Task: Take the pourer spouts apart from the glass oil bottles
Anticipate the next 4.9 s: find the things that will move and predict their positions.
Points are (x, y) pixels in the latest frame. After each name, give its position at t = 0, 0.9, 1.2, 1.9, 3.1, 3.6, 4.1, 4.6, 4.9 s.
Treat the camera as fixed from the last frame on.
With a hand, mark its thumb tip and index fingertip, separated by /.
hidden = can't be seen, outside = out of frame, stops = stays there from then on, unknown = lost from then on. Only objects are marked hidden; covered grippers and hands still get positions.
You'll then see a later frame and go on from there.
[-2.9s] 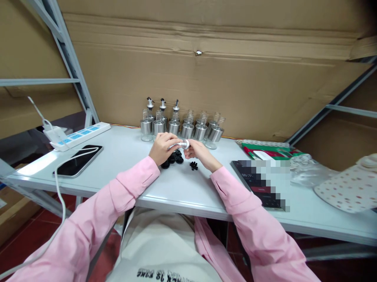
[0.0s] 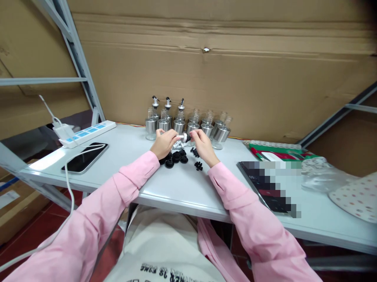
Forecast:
silver pourer spout body: (183, 137) (179, 136) (174, 133) (176, 141) hidden hidden hidden hidden hidden
black round spout stopper: (188, 138) (185, 136) (189, 134) (185, 139) (184, 156) stops
left hand: (179, 136)/(176, 140) (177, 134)/(175, 137) (172, 132)/(170, 139) (174, 142)/(174, 143) (174, 140)/(174, 143) (169, 136)/(171, 135) (164, 137)/(166, 127) (164, 138)/(167, 130) (165, 138)/(167, 132)
right hand: (192, 130)/(190, 135) (187, 137)/(188, 133) (190, 136)/(191, 132) (188, 141)/(188, 135) (187, 158)/(185, 155) (188, 153)/(185, 152) (186, 154)/(185, 151) (186, 156)/(185, 156) (186, 149)/(185, 150)

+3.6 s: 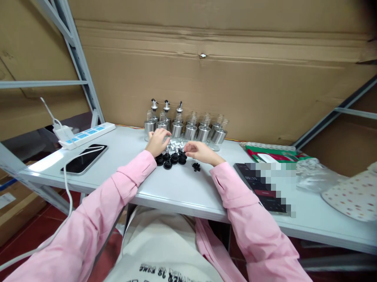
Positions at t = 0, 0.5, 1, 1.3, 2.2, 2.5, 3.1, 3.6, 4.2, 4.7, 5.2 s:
glass oil bottle with steel sleeve: (178, 118) (178, 118) (178, 118) (178, 118) (178, 121) (179, 121) (189, 91) (176, 137) (165, 145) (173, 143) (167, 132)
silver pourer spout body: (180, 109) (180, 109) (180, 109) (180, 109) (178, 108) (180, 109) (201, 74) (185, 104) (189, 114) hidden hidden
small black spout flip cap: (181, 103) (181, 103) (181, 103) (181, 103) hidden hidden (209, 68) (188, 98) hidden hidden hidden
black round spout stopper: hidden hidden hidden hidden hidden hidden hidden hidden hidden (188, 109) (180, 114)
left hand: (169, 138)/(170, 136) (163, 138)/(165, 129) (163, 139)/(166, 132) (164, 140)/(166, 134) (165, 142)/(167, 136) (166, 142)/(169, 137) (170, 137)/(165, 123) (184, 152)/(180, 141) (157, 149)/(169, 158) (167, 156)/(181, 151) (175, 146)/(178, 141)
right hand: (186, 155)/(184, 153) (185, 155)/(183, 153) (185, 157)/(183, 157) (185, 150)/(184, 151) (177, 105)/(181, 107) (179, 107)/(181, 108) (204, 69)/(198, 68) (174, 86)/(184, 102) (184, 79)/(185, 102) (191, 79)/(190, 98) (167, 118)/(170, 109)

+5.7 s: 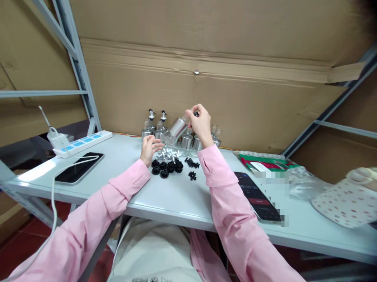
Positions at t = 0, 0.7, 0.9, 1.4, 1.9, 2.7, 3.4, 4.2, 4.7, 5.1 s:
silver pourer spout body: hidden hidden hidden hidden (182, 143) (177, 156) (178, 153) (174, 151) stops
small black spout flip cap: hidden hidden hidden hidden (187, 135) (191, 141) (195, 146) (198, 153) (197, 160) hidden
black round spout stopper: (196, 114) (188, 122) (184, 125) (182, 129) (181, 149) (174, 159) (173, 158) (169, 155) stops
left hand: (154, 136)/(153, 137) (153, 138)/(151, 138) (152, 139)/(151, 137) (154, 140)/(152, 136) (182, 153)/(182, 144) (183, 160)/(181, 155) (182, 160)/(178, 158) (177, 155)/(174, 152) stops
right hand: (187, 111)/(191, 114) (181, 121)/(184, 121) (178, 123)/(179, 124) (178, 128)/(177, 127) (177, 130)/(180, 141) (180, 153)/(188, 153) (191, 144)/(193, 156) (197, 156)/(198, 156) (199, 161)/(196, 159) (196, 158)/(194, 160)

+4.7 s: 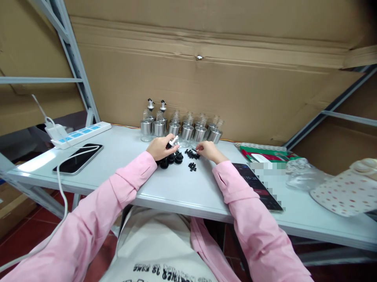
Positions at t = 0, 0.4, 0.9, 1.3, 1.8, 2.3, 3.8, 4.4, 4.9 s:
silver pourer spout body: (174, 141) (173, 141) (179, 146) (181, 144) (179, 142) stops
left hand: (178, 147)/(174, 143) (179, 146)/(174, 144) (183, 152)/(176, 151) (182, 148)/(180, 147) (181, 148)/(180, 142) (176, 141)/(179, 140) stops
right hand: (199, 153)/(196, 151) (196, 150)/(194, 152) (182, 140)/(184, 146) (184, 136)/(190, 145) (184, 135)/(190, 146) (180, 137)/(188, 147) (197, 161)/(194, 164) (189, 162)/(193, 166) (186, 163)/(191, 164)

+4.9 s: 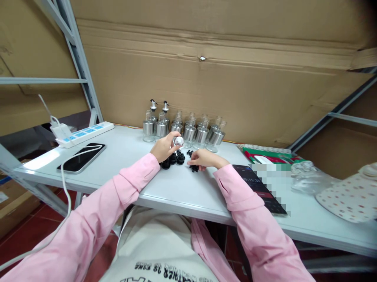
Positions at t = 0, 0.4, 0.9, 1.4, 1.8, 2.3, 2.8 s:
right hand: (188, 164)/(193, 165) (188, 164)/(192, 163) (185, 146)/(183, 145) (189, 138)/(191, 144) (189, 138)/(190, 142) (187, 140)/(185, 138) (188, 137)/(187, 146)

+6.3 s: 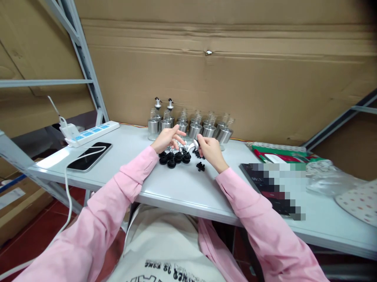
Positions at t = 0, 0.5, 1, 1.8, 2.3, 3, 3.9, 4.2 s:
silver pourer spout body: (194, 145) (194, 144) (192, 143) (186, 134) (182, 134) (180, 137) (178, 141) (178, 142)
left hand: (181, 123)/(186, 137) (194, 150)/(189, 146) (193, 146)/(188, 143) (185, 133)/(182, 137) (183, 129)/(174, 138) (183, 129)/(176, 141) (176, 141)/(175, 140) (175, 141)/(175, 142)
right hand: (198, 134)/(201, 151) (195, 133)/(199, 149) (194, 133)/(196, 148) (192, 127)/(191, 141) (186, 136)/(185, 136) (188, 141)/(183, 137) (191, 142)/(187, 137) (190, 143)/(187, 139)

